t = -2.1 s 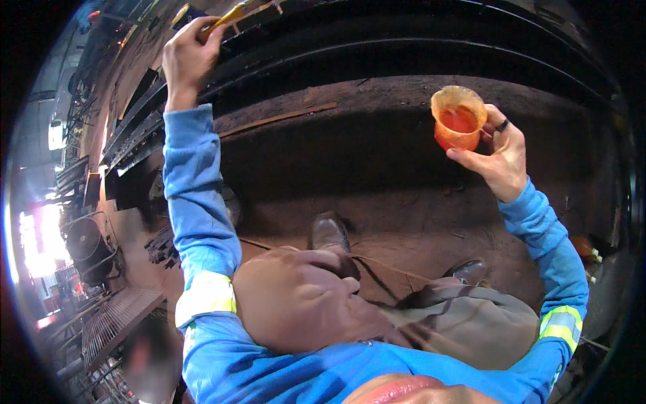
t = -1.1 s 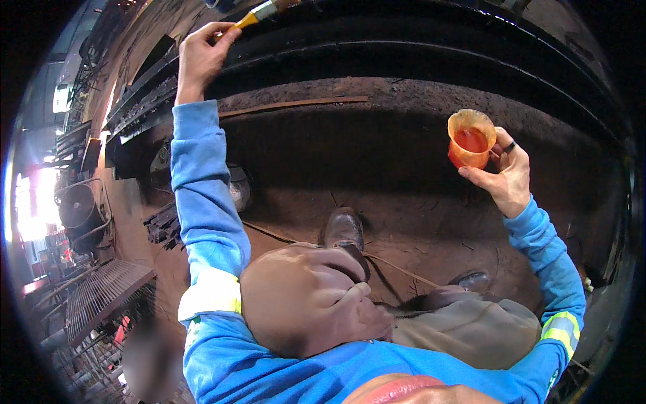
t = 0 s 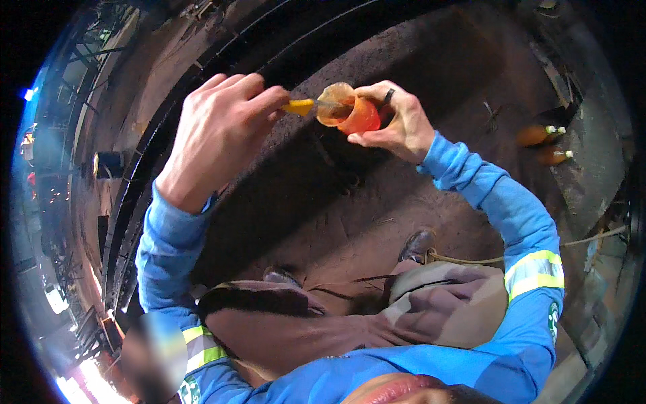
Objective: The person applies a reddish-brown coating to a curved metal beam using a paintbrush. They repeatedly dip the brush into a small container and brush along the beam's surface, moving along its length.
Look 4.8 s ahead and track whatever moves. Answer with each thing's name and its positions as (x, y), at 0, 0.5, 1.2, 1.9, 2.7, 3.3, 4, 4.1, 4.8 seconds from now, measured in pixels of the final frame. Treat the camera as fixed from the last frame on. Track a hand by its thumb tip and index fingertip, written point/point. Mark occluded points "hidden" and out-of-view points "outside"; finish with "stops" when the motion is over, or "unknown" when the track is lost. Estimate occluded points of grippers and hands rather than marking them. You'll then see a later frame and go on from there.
yellow-handled paintbrush: (310, 105) (343, 47) outside hidden hidden outside outside outside outside
small orange plastic container: (349, 110) (381, 73) (363, 21) hidden hidden outside (457, 19) (460, 27) (453, 42)
left hand: (272, 110)/(281, 95) (307, 49)/(319, 35) outside unknown
right hand: (355, 140)/(353, 98) (387, 98)/(386, 62) (362, 46)/(375, 11) unknown

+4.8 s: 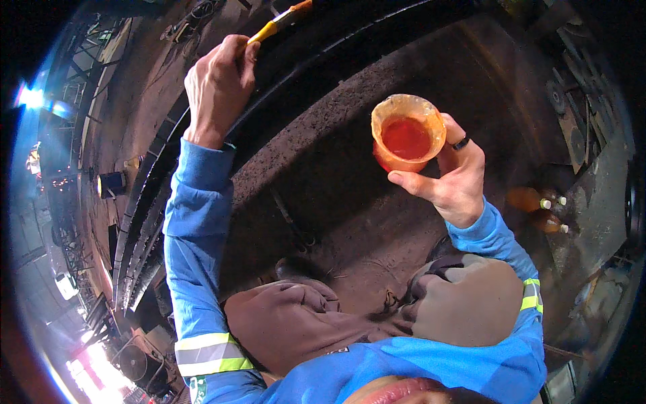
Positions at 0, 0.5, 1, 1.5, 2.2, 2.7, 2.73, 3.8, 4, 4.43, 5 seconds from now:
yellow-handled paintbrush: (273, 26) (229, 69) (250, 39) (255, 43) (218, 81) (234, 50) (230, 52) (215, 74) (215, 70) (224, 78) (204, 94)
small orange plastic container: (407, 134) (417, 142) (416, 144) (416, 146) (422, 145) (420, 147) (418, 147) (417, 153) stops
left hand: (256, 46)/(249, 43) (213, 84)/(210, 81) (224, 58)/(220, 54) (242, 53)/(236, 49) (208, 92)/(203, 90) (211, 72)/(206, 68) (208, 75)/(202, 71) (199, 91)/(197, 90) (195, 93)/(194, 89) (212, 88)/(207, 87) (191, 104)/(187, 102)
right hand: (392, 182)/(410, 120) (398, 190)/(418, 126) (398, 194)/(419, 129) (399, 194)/(422, 128) (401, 192)/(426, 127) (401, 192)/(421, 130) (401, 193)/(421, 130) (398, 197)/(417, 134) stops

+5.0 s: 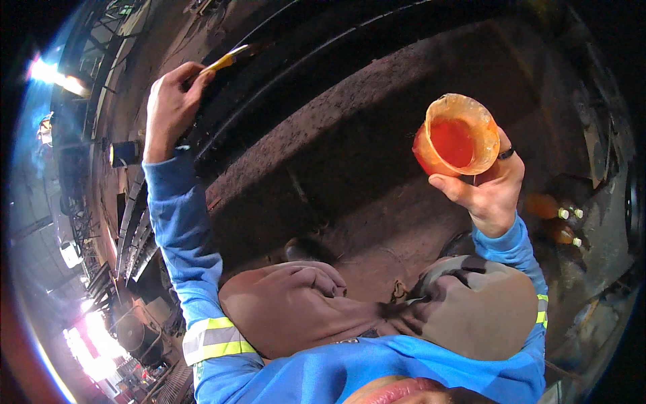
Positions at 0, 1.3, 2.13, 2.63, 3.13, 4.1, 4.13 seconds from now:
yellow-handled paintbrush: (227, 60) (250, 37) (227, 51) (205, 67) (199, 85) (375, 149) (382, 151)
small orange plastic container: (455, 137) (456, 140) (446, 143) (454, 143) (452, 146) (405, 146) (404, 146)
left hand: (213, 69)/(209, 67) (230, 51)/(223, 50) (203, 68)/(202, 68) (188, 90)/(186, 86) (180, 99)/(174, 99) (320, 155)/(332, 136) (334, 157)/(344, 142)
right hand: (432, 183)/(456, 122) (430, 187)/(455, 123) (424, 187)/(445, 124) (428, 188)/(454, 128) (424, 189)/(449, 128) (410, 177)/(420, 129) (409, 177)/(418, 129)

